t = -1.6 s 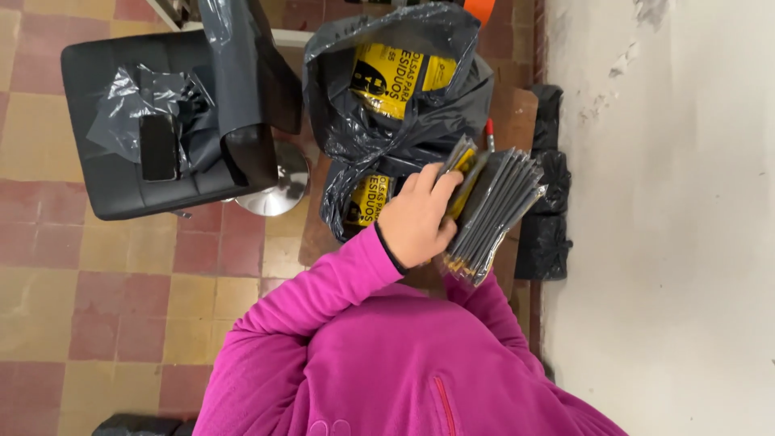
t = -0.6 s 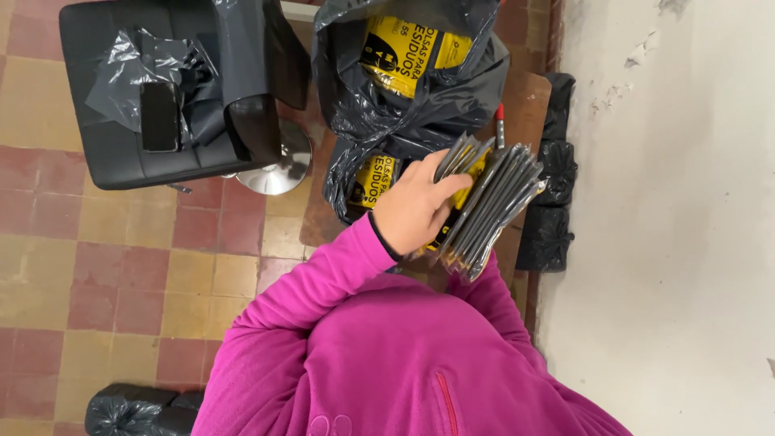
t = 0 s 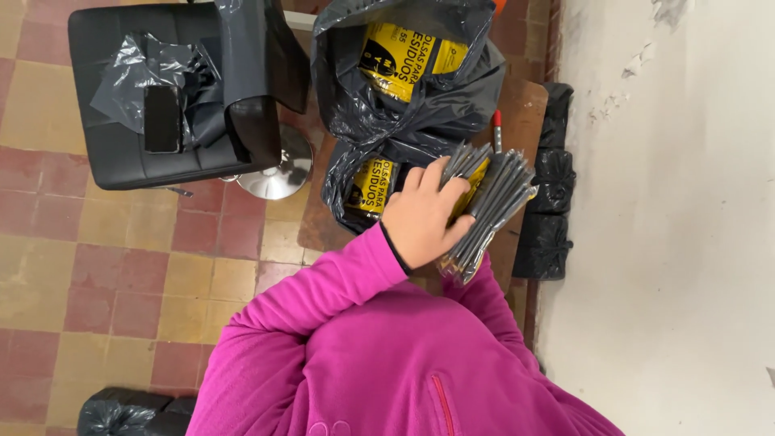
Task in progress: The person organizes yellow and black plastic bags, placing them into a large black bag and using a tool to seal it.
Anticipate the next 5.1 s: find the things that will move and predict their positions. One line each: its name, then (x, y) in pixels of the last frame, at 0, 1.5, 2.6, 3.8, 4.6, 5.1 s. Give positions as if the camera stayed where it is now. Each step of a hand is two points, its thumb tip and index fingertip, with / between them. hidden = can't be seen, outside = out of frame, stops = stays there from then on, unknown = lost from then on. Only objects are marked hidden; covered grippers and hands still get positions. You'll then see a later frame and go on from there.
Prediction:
stack of yellow-labelled bag packs: (482, 206) (468, 200) (463, 196) (411, 225) (410, 240) (386, 244)
single yellow-labelled bag pack: hidden hidden hidden hidden (426, 205) (452, 84)
left hand: (468, 224)/(467, 185) (443, 220)/(468, 196) (446, 219)/(449, 205) (387, 224)/(395, 211) (381, 231)/(393, 221) (340, 263)/(361, 245)
right hand: (476, 197)/(462, 171) (457, 205)/(460, 180) (466, 202)/(459, 171) (435, 248)/(465, 179) (462, 198)/(474, 174) (489, 105)/(494, 102)

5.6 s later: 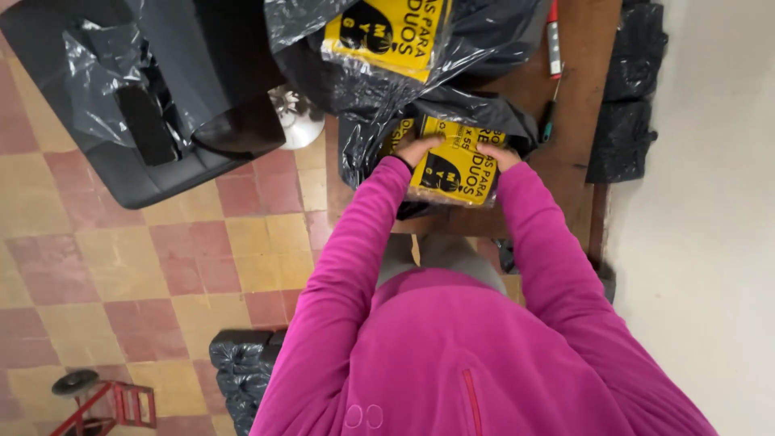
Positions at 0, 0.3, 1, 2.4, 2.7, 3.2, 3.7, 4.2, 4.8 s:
stack of yellow-labelled bag packs: (455, 163) (459, 142) (421, 169) stops
single yellow-labelled bag pack: (387, 34) (387, 34) (387, 34) (387, 34) (387, 34) outside outside outside (416, 14)
large black plastic bag: (406, 46) (406, 46) (406, 46) (406, 46) (424, 4) outside outside outside (428, 6)
smaller black plastic bag: (430, 139) (429, 133) (447, 143) (432, 147) (416, 162) stops
left hand: (441, 139)/(437, 124) (446, 184)/(436, 180) (456, 214)/(460, 211) (401, 179)/(377, 161) (401, 112)/(385, 107) outside (404, 37)/(398, 17) (401, 35)/(387, 29) (405, 40)/(402, 20)
right hand: (478, 143)/(475, 135) (476, 126)/(473, 122) (495, 140)/(521, 128) (440, 191)/(450, 163) (460, 69)/(458, 62) outside outside outside outside

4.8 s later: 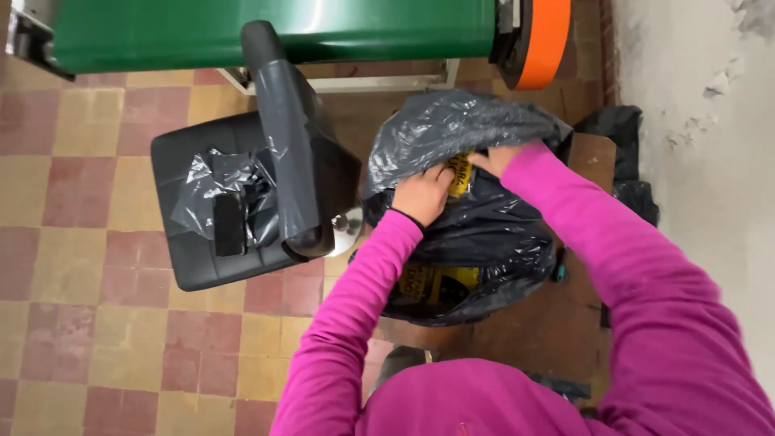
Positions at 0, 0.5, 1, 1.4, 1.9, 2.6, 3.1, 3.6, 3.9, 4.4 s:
stack of yellow-labelled bag packs: hidden hidden hidden hidden hidden hidden (448, 147) (445, 124) (443, 128) (426, 132)
large black plastic bag: (466, 170) (473, 164) (460, 133) (476, 151) (498, 148) (464, 165) (456, 157) (465, 142) (459, 141) (464, 150)
left hand: (448, 187)/(448, 175) (458, 103)/(444, 87) (404, 177)/(393, 148) (394, 161)/(380, 149) (438, 120)/(437, 107) (441, 210)/(428, 220) (452, 164)/(434, 100) (442, 166)/(431, 99) (441, 176)/(445, 123) (432, 192)/(430, 160)
right hand: (473, 156)/(482, 118) (546, 235)/(545, 225) (491, 214)/(488, 164) (577, 168)/(583, 166) (490, 127)/(492, 90) (442, 154)/(448, 131) (452, 162)/(459, 128) (457, 126)/(437, 128) (455, 84)/(450, 101) (445, 122)/(451, 98)

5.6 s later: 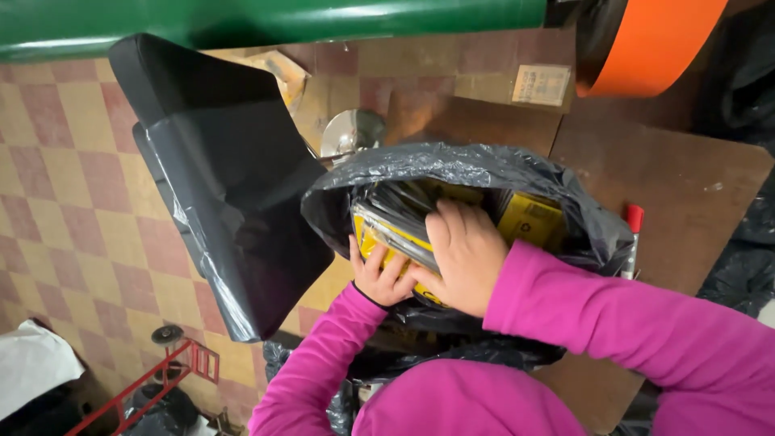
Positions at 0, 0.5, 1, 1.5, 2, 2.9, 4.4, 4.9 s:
stack of yellow-labelled bag packs: (402, 233) (401, 237) (402, 236) (398, 239) (407, 257) outside outside outside
left hand: (416, 271)/(412, 264) (416, 273)/(416, 266) (413, 277)/(413, 269) (414, 280)/(414, 257) (420, 295)/(417, 271) outside/(379, 377) outside outside
right hand: (417, 275)/(431, 220) (413, 260)/(430, 200) (401, 265)/(437, 214) (403, 291)/(426, 218) (409, 283)/(417, 223) outside (510, 420)/(510, 378) outside/(556, 400)

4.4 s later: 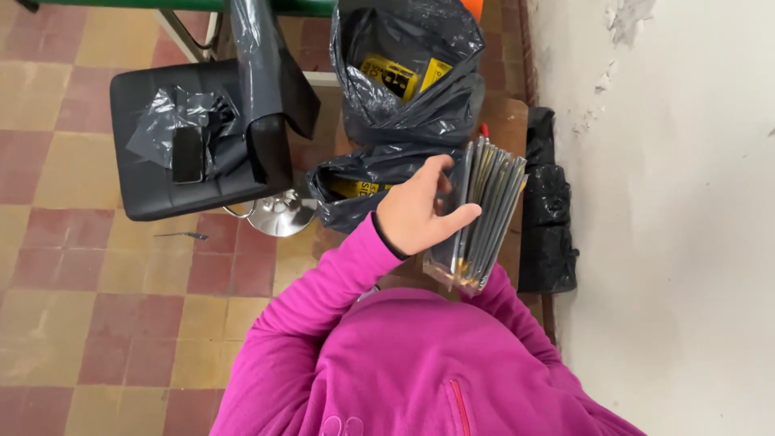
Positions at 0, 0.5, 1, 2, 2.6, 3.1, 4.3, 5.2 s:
stack of yellow-labelled bag packs: (482, 216) (489, 222) (490, 231) (463, 232) (463, 233) (462, 236) (455, 234) (457, 228)
left hand: (471, 211)/(450, 162) (465, 198)/(460, 172) (463, 216)/(466, 182) (452, 220)/(445, 201) (441, 222)/(452, 186) (439, 223)/(453, 194) (440, 231)/(450, 209) (455, 234)/(450, 204)
right hand: (458, 218)/(453, 194) (493, 222)/(483, 197) (504, 223)/(489, 198) (459, 232)/(456, 212) (456, 229)/(457, 207) (449, 227)/(449, 207) (451, 231)/(447, 209) (463, 216)/(434, 199)

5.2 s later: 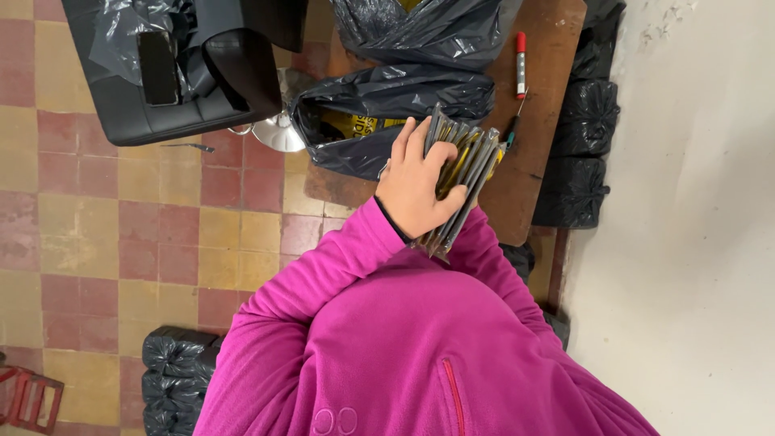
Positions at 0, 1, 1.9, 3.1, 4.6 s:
stack of yellow-labelled bag packs: (460, 179) (442, 243) (418, 244) (412, 237) (414, 250)
left hand: (456, 191)/(452, 154) (421, 217)/(432, 209) (415, 233)/(433, 222) (385, 235)/(400, 208) (404, 211)/(409, 201)
right hand: (470, 159)/(437, 136) (459, 245)/(491, 190) (434, 245)/(432, 205) (446, 236)/(449, 202) (436, 257)/(410, 229)

